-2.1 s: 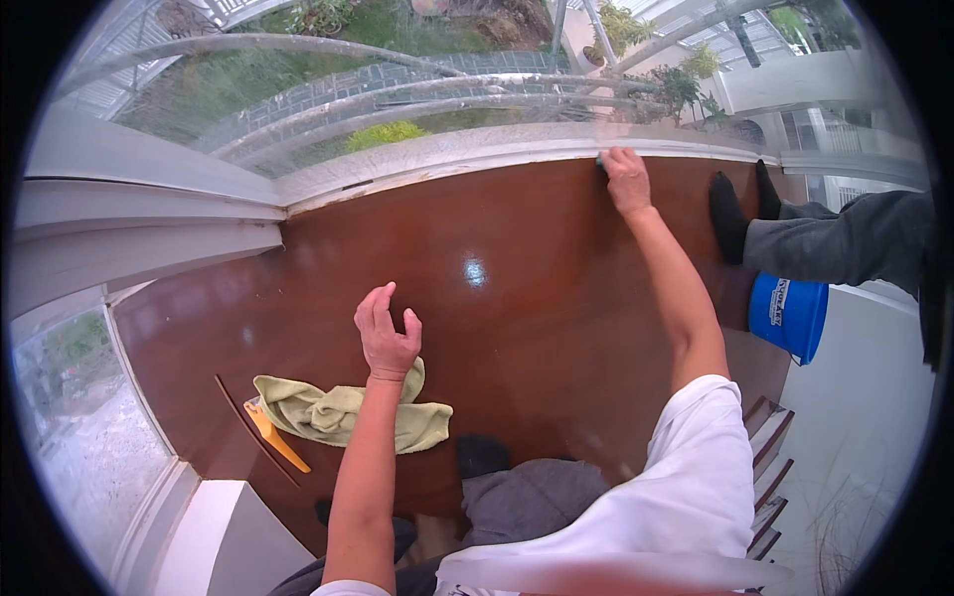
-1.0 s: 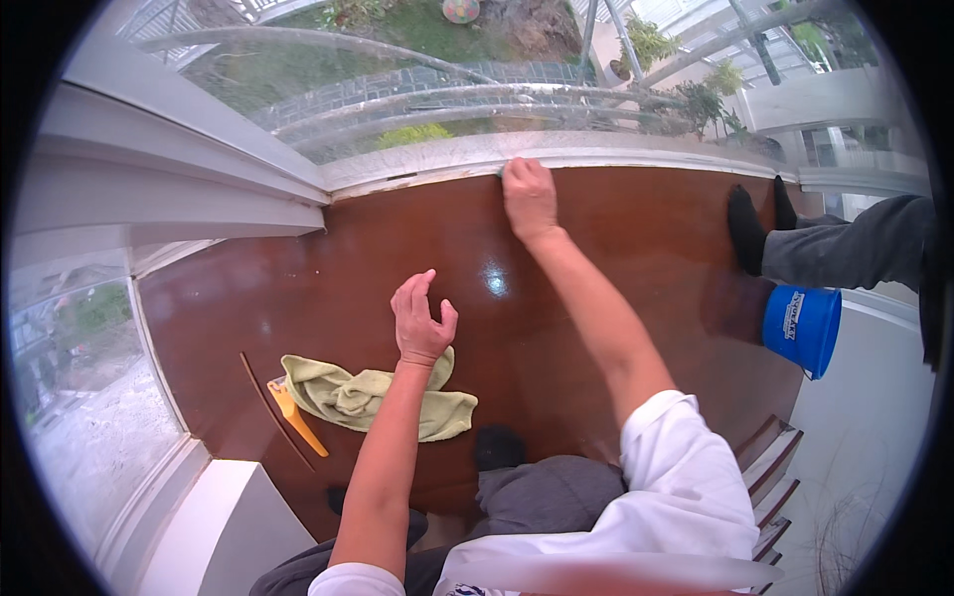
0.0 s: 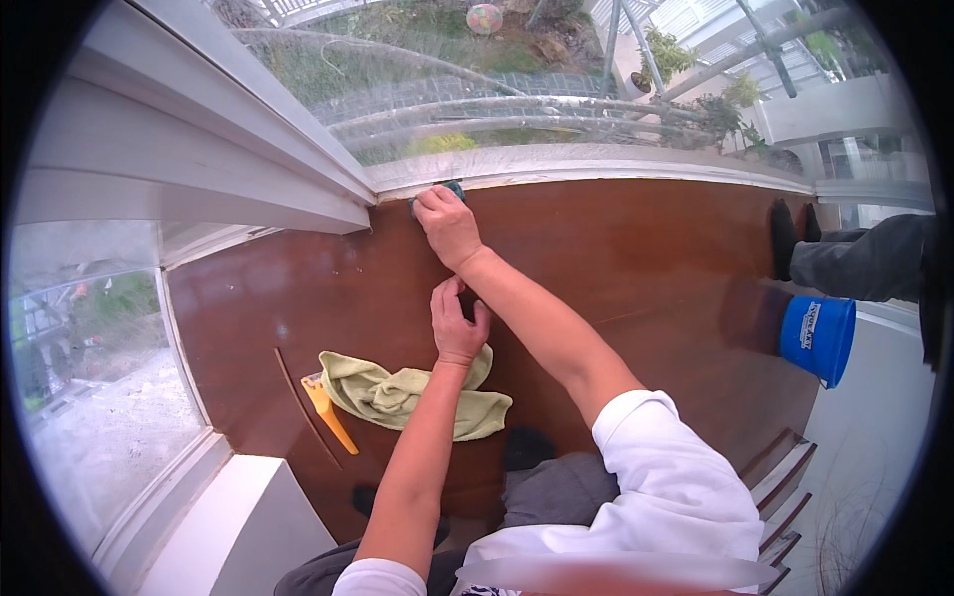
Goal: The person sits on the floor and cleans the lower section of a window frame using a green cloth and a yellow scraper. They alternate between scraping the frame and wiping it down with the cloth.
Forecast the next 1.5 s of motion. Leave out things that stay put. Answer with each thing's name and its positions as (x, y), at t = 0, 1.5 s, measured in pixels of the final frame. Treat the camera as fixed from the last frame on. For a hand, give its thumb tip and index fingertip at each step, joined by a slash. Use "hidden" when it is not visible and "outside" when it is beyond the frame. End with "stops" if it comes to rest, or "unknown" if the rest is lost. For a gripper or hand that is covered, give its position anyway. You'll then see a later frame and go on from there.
dark green scouring pad: (447, 191) (476, 190)
left hand: (480, 304)/(468, 275) (396, 301)/(386, 284)
right hand: (426, 221)/(422, 214) (444, 204)/(441, 195)

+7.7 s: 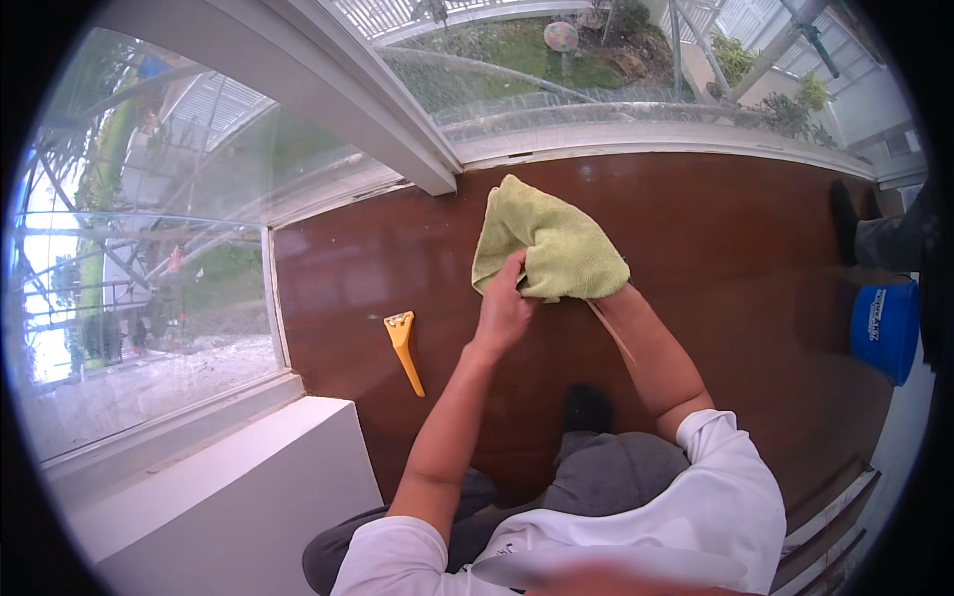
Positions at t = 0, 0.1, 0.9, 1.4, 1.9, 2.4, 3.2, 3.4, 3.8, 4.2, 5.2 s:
light green cloth: (549, 243) (548, 244) (488, 226) (587, 280) (557, 231) (534, 196) (530, 192) (532, 189) (530, 193) (532, 187) (541, 189)
thin wooden stick: (601, 317) (599, 313) (572, 262) (586, 236) (597, 217) (605, 202) (608, 198) (610, 192) (612, 201) (607, 187) (620, 196)
left hand: (545, 284)/(527, 243) (545, 287)/(532, 250) (466, 172)/(490, 165) (497, 237)/(524, 222) (469, 271)/(463, 259) (468, 281)/(459, 267) stops
right hand: (566, 243)/(545, 218) (566, 246)/(545, 223) (595, 287)/(606, 290) (578, 320)/(576, 269) (554, 226)/(552, 205) (543, 194)/(545, 196) (544, 191)/(547, 195) (545, 190)/(549, 193) (543, 189)/(547, 193) (541, 177)/(544, 180) (554, 187)/(556, 190)

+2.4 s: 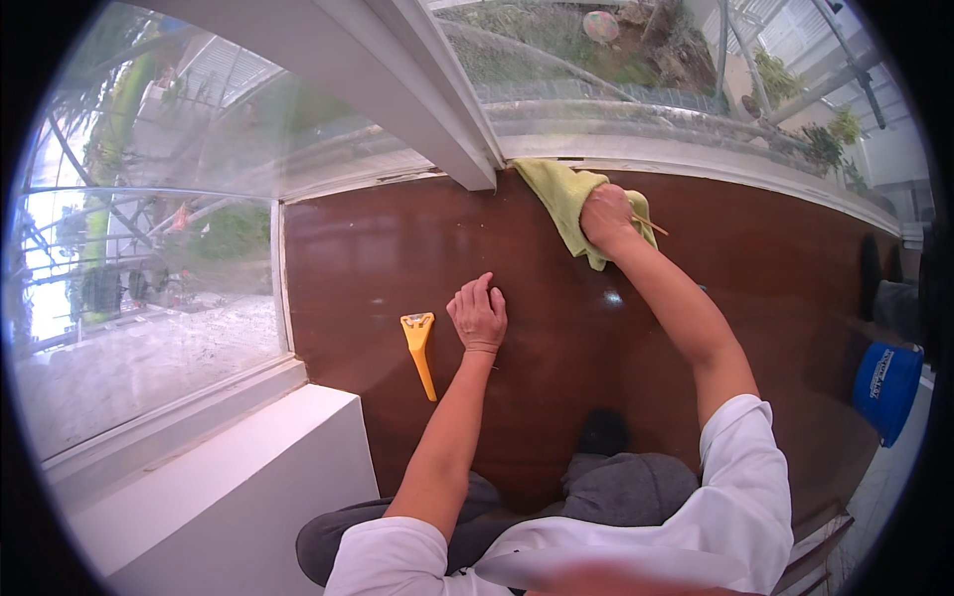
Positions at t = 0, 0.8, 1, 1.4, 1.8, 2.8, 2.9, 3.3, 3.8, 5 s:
light green cloth: (574, 206) (571, 202) (573, 199) (571, 203) (574, 197) (582, 200) (580, 203) (555, 208) (536, 201) (530, 193)
thin wooden stick: (647, 223) (652, 221) (654, 215) (655, 225) (653, 210) (664, 221) (663, 220) (619, 265) (618, 243) (604, 172)
right hand: (584, 206)/(585, 208) (587, 204)/(588, 207) (588, 202)/(590, 206) (585, 201)/(588, 205) (586, 189)/(587, 191) (597, 200)/(598, 204) (594, 203)/(596, 208) (554, 220)/(554, 221) (548, 205)/(548, 207) (512, 173)/(513, 172)

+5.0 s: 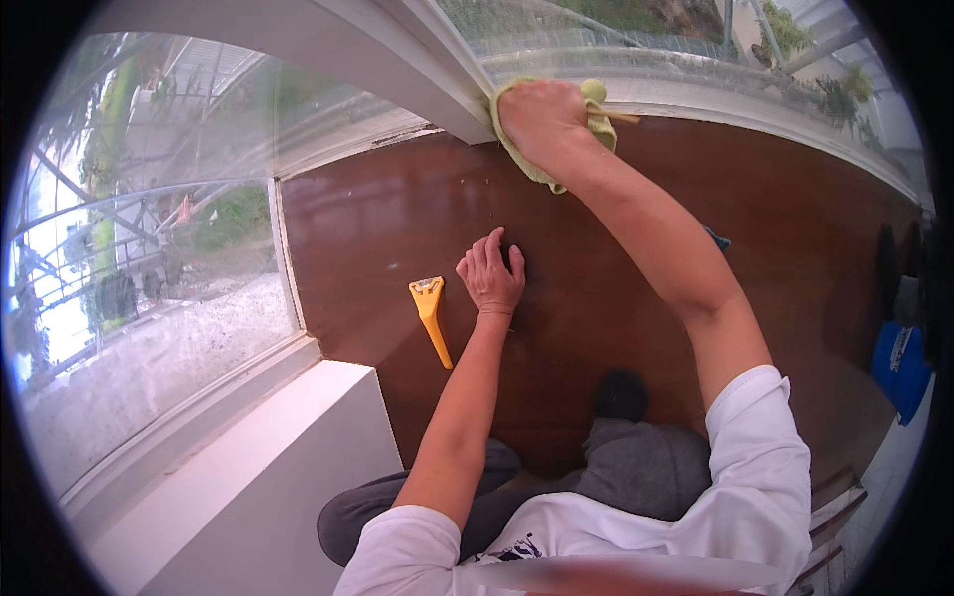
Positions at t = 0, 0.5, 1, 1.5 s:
light green cloth: (537, 142) (533, 131) (526, 130) (586, 176)
thin wooden stick: (617, 116) (643, 86) (667, 76) hidden
right hand: (514, 121)/(516, 120) (531, 95)/(534, 92) (529, 92)/(530, 90) (596, 181)/(600, 184)

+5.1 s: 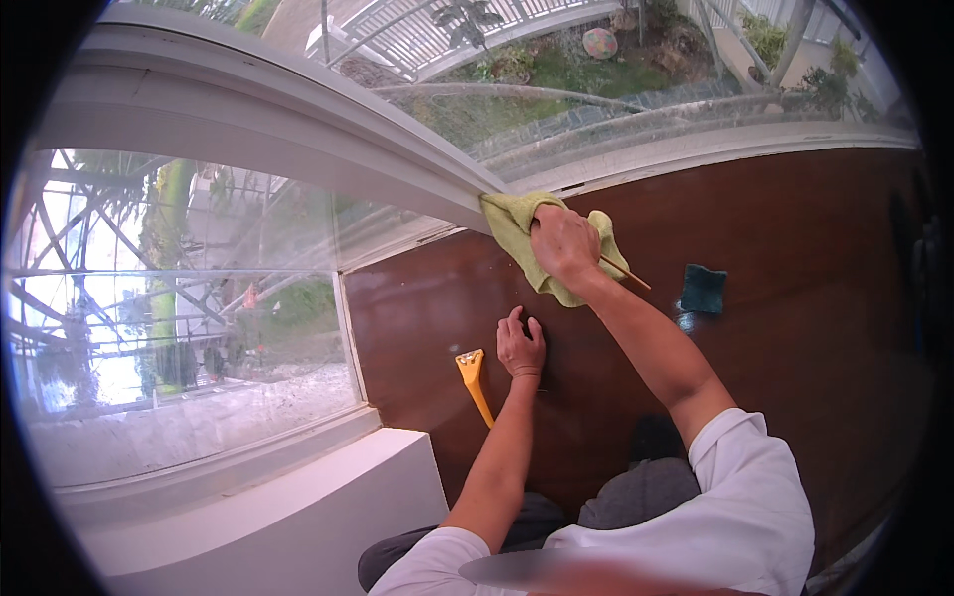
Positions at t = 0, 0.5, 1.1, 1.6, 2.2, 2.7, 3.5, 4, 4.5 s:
light green cloth: (528, 238) (513, 218) (438, 194) (363, 130) (252, 82) (406, 131) (627, 245) (584, 255) (594, 265)
thin wooden stick: (622, 271) (615, 266) (555, 231) (521, 180) (449, 125) (536, 177) (708, 249) (656, 224) (674, 266)
left hand: (531, 320)/(520, 309) (532, 319)/(521, 307) (532, 319)/(521, 307) (537, 316)/(523, 306) (538, 316)/(525, 305) (538, 317)/(527, 306) (536, 318)/(527, 307) (537, 319)/(526, 308) (507, 290)/(500, 282)
right hand: (536, 224)/(540, 227) (527, 232)/(527, 232) (463, 203)/(466, 203) (386, 145)/(381, 140) (289, 83)/(282, 84) (425, 138)/(420, 130) (633, 233)/(633, 235) (586, 240)/(586, 243) (604, 251)/(605, 253)

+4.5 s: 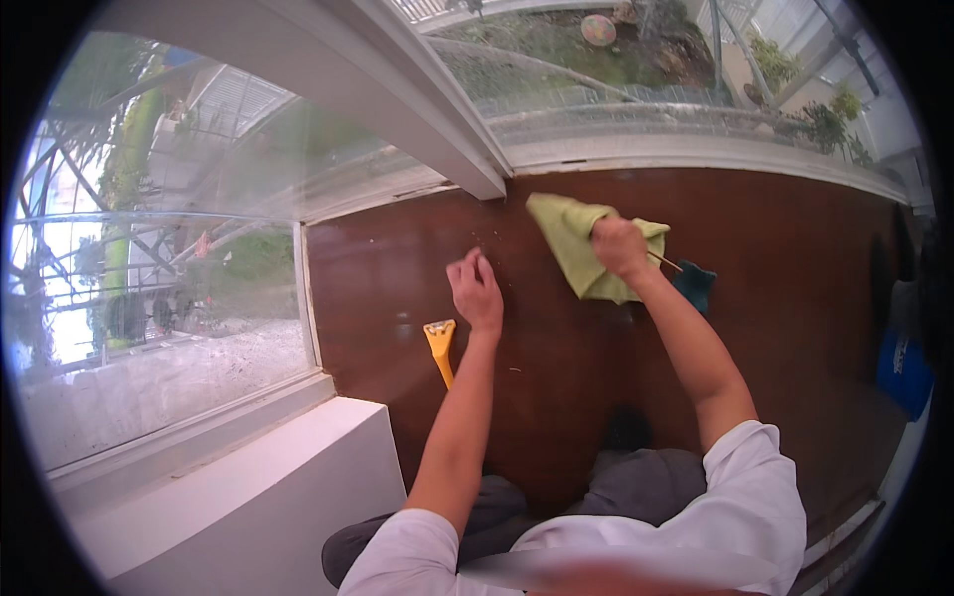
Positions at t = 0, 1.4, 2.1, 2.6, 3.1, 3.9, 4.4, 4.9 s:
light green cloth: (581, 246) (590, 249) (529, 257) (530, 262) (530, 259) (542, 265) (538, 277) (517, 289)
yellow scraper: (441, 352) (441, 352) (441, 352) (441, 352) (441, 352) (439, 353) (402, 396) (445, 364)
thin wooden stick: (663, 259) (664, 266) hidden hidden hidden (619, 284) hidden hidden
left hand: (486, 259)/(480, 250) (490, 195)/(491, 198) (444, 323)/(457, 331) (479, 324)/(483, 329) (507, 366)/(503, 367) (455, 378)/(420, 346) (418, 421)/(379, 382) (467, 388)/(425, 360)
right hand: (594, 233)/(594, 235) (600, 231)/(601, 236) (532, 242)/(530, 246) (531, 242)/(531, 245) (533, 240)/(532, 245) (544, 250)/(543, 250) (534, 252)/(533, 253) (517, 248)/(522, 246)

